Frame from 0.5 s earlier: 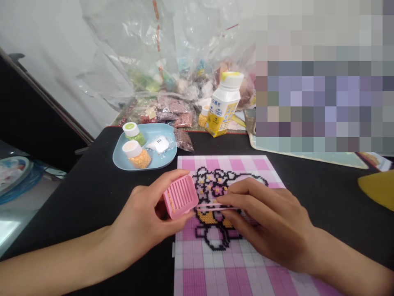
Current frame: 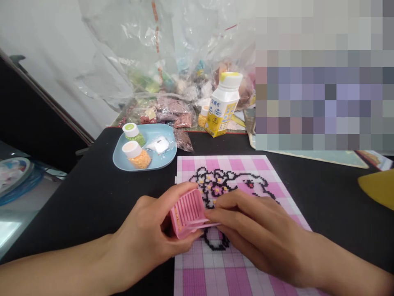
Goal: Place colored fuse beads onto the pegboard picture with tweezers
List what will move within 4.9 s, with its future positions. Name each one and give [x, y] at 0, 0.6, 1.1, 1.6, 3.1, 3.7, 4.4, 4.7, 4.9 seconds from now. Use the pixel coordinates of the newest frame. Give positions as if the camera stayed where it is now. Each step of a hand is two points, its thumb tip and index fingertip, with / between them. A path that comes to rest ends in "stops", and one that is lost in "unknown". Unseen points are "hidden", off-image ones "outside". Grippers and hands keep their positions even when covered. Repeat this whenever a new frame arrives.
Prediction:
pink ridged bead tray: [188, 212] [188, 212] [178, 193] [176, 194] [177, 183] [176, 183] [177, 185] [183, 196] [188, 206]
pink tweezers: [211, 223] [209, 224] [222, 207] [229, 201] [224, 198] [220, 205] [221, 206] [221, 206] [213, 211]
left hand: [200, 231]/[199, 190] [199, 229]/[198, 190] [191, 207]/[187, 174] [188, 205]/[187, 177] [185, 195]/[183, 168] [182, 193]/[183, 172] [182, 196]/[185, 171] [186, 206]/[194, 181] [192, 219]/[200, 186]
right hand: [229, 224]/[210, 221] [232, 225]/[208, 220] [232, 209]/[220, 201] [237, 205]/[222, 198] [230, 202]/[222, 199] [225, 207]/[216, 201] [225, 208]/[216, 201] [229, 209]/[215, 200] [231, 215]/[207, 205]

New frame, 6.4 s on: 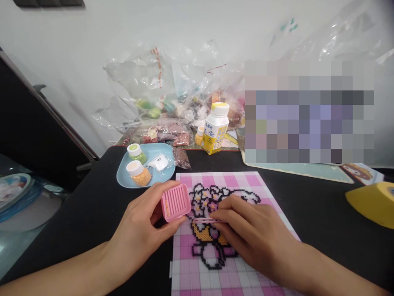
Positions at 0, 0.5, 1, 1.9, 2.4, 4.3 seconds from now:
pink tweezers: [213, 220] [214, 222] [214, 222] [214, 222] [227, 212] outside
left hand: [182, 214]/[182, 185] [181, 216]/[182, 187] [183, 216]/[183, 187] [183, 216]/[182, 187] [185, 216]/[178, 187] [284, 205]/[275, 187]
right hand: [221, 222]/[213, 218] [219, 223]/[213, 219] [219, 224]/[213, 221] [219, 224]/[210, 218] [227, 215]/[217, 203] unknown

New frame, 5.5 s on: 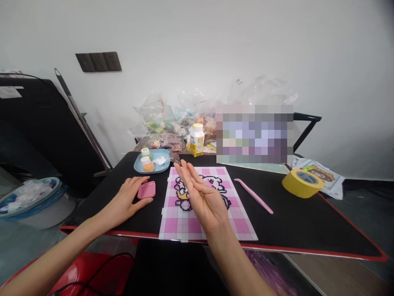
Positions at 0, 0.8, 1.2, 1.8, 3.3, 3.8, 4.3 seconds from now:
small jar of orange beads with white cap: [147, 164] [145, 160] [161, 178] [162, 181] [183, 202] [188, 209] [188, 207]
left hand: [152, 196]/[150, 179] [151, 158]/[144, 157] [164, 162]/[171, 167] [160, 156]/[174, 168] [192, 191]/[191, 200] [183, 187]/[195, 203] [188, 195]/[195, 205]
right hand: [192, 184]/[188, 166] [198, 175]/[190, 164] [198, 187]/[192, 163] [219, 173]/[221, 158] [205, 177]/[205, 166] [242, 174]/[249, 166] [215, 182]/[217, 173]

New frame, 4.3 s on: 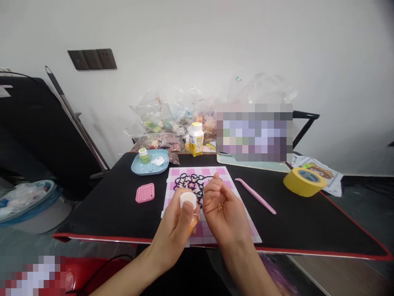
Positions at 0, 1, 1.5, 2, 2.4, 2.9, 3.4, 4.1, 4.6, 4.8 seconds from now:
small jar of orange beads with white cap: [189, 210] [188, 220] [179, 227] [175, 219] [169, 215] [138, 159] [146, 158] stops
left hand: [189, 198]/[197, 209] [178, 194]/[195, 203] [168, 191]/[199, 204] [163, 182]/[198, 191] [161, 181]/[193, 192] [152, 155]/[142, 153] [153, 157]/[149, 155] [153, 157]/[147, 154] [151, 154]/[146, 153] [149, 154]/[145, 153]
right hand: [217, 183]/[219, 174] [203, 179]/[192, 178] [185, 211]/[174, 204] [178, 214]/[179, 200] [175, 216]/[175, 199] [230, 165]/[225, 161] [239, 153]/[242, 146] [257, 156]/[257, 137] [252, 159]/[249, 132] [244, 154]/[243, 139]

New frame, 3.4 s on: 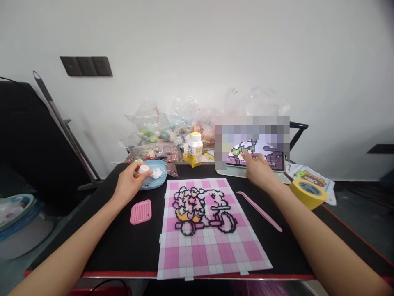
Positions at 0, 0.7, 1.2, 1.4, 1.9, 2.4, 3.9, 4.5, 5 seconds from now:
small clear bag of dark brown beads: [172, 169] [172, 169] [172, 169] [172, 169] [172, 169] [172, 169] [174, 170] [194, 168] [189, 174]
left hand: [151, 169]/[146, 167] [151, 170]/[144, 166] [149, 167]/[143, 165] [147, 167]/[142, 165] [141, 166]/[138, 164] [139, 168]/[137, 164] [175, 161]/[171, 155] [192, 170]/[189, 163] [190, 174]/[193, 178]
right hand: [240, 164]/[242, 157] [258, 167]/[257, 148] [253, 170]/[249, 143] [244, 165]/[243, 150] [254, 169]/[244, 150] [249, 171]/[238, 156] unknown

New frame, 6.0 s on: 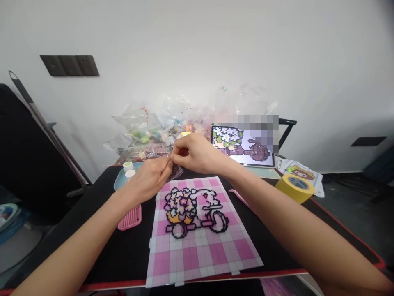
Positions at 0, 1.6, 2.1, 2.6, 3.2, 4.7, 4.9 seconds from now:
small clear bag of dark brown beads: [175, 170] [173, 175] [172, 176] [174, 180] [170, 169] [135, 152] [135, 151]
left hand: [172, 164]/[164, 176] [174, 169]/[175, 177] [173, 163]/[178, 165] [182, 178]/[179, 172] [178, 173]/[175, 164] [153, 154]/[142, 147] [152, 154]/[141, 145]
right hand: [177, 156]/[178, 162] [166, 160]/[170, 159] [214, 146]/[222, 149] [235, 140]/[232, 152] [176, 156]/[180, 164] unknown

